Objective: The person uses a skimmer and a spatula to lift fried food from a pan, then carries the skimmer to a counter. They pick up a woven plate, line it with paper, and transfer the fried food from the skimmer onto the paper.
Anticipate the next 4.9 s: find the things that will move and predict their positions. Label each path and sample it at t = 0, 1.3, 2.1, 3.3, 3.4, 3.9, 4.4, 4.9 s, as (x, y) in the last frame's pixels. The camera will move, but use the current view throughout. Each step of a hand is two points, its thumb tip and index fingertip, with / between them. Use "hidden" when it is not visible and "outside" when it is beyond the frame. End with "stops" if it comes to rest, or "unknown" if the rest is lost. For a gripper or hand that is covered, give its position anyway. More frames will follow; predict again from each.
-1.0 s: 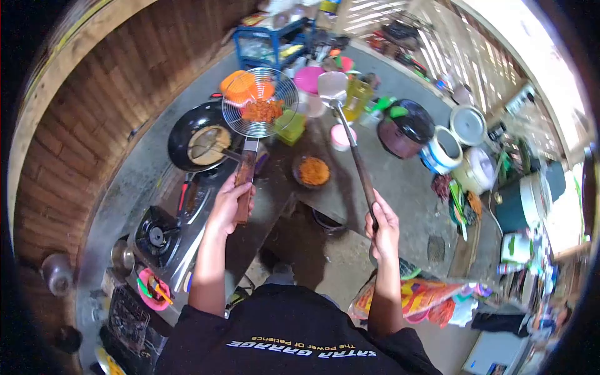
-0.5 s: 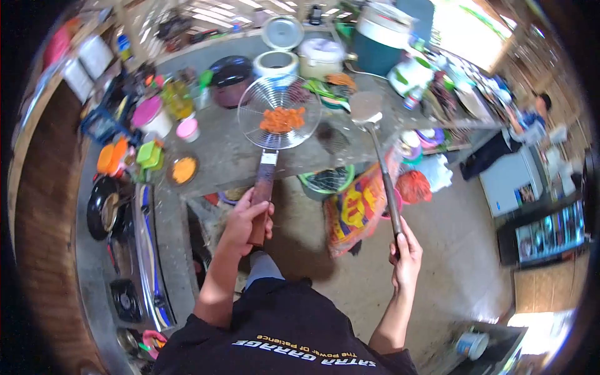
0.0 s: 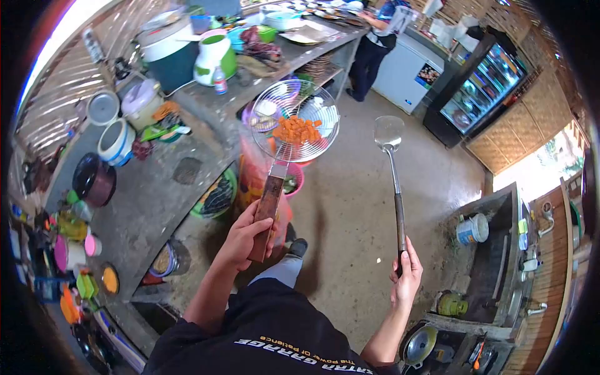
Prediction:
wire skimmer with wooden handle: (281, 159) (344, 35) (317, 25) (313, 29) stops
metal spatula with dark handle: (397, 192) (386, 47) (335, 20) stops
orange fried food pieces: (297, 130) (342, 29) (316, 17) stops
left hand: (271, 219)/(273, 202) (349, 49)/(344, 49) (327, 35)/(319, 35) (327, 40)/(316, 41) (326, 41)/(315, 41) (326, 39)/(315, 39) stops
right hand: (404, 252)/(407, 238) (404, 65)/(401, 60) (350, 29)/(346, 22) stops

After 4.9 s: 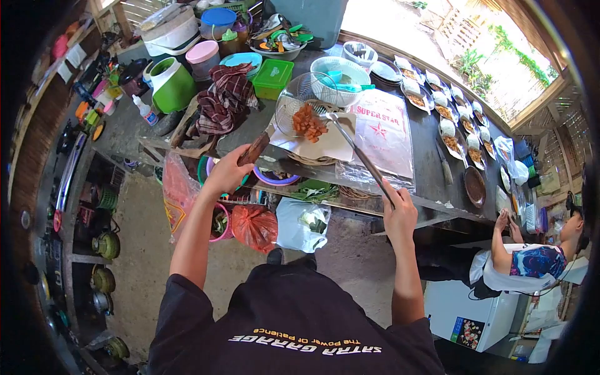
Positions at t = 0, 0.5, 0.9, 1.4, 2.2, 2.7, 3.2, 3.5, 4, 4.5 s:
wire skimmer with wooden handle: (278, 125) (278, 119) (276, 113) (274, 111) (263, 110) (268, 116) (271, 124) stops
metal spatula with dark handle: (357, 150) (355, 151) (354, 153) (356, 152) (358, 156) (356, 163) (357, 169) (362, 167) (365, 172) (376, 162)
orange fried food pieces: (308, 123) (310, 128) (310, 134) (310, 134) (310, 134) (310, 136) (312, 138) (314, 138) stops
left hand: (251, 166)/(249, 145) (251, 163)/(249, 142) (247, 160)/(245, 139) (246, 156)/(243, 135) (238, 159)/(232, 137) (243, 169)/(237, 148) (248, 177)/(241, 156) stops
right hand: (386, 199)/(386, 180) (386, 200)/(384, 183) (384, 197)/(382, 180) (385, 197)/(383, 180) (387, 202)/(386, 185) (388, 205)/(385, 188) (394, 209)/(388, 192) (398, 208)/(393, 191) (396, 212)/(393, 196) (401, 210)/(405, 192)

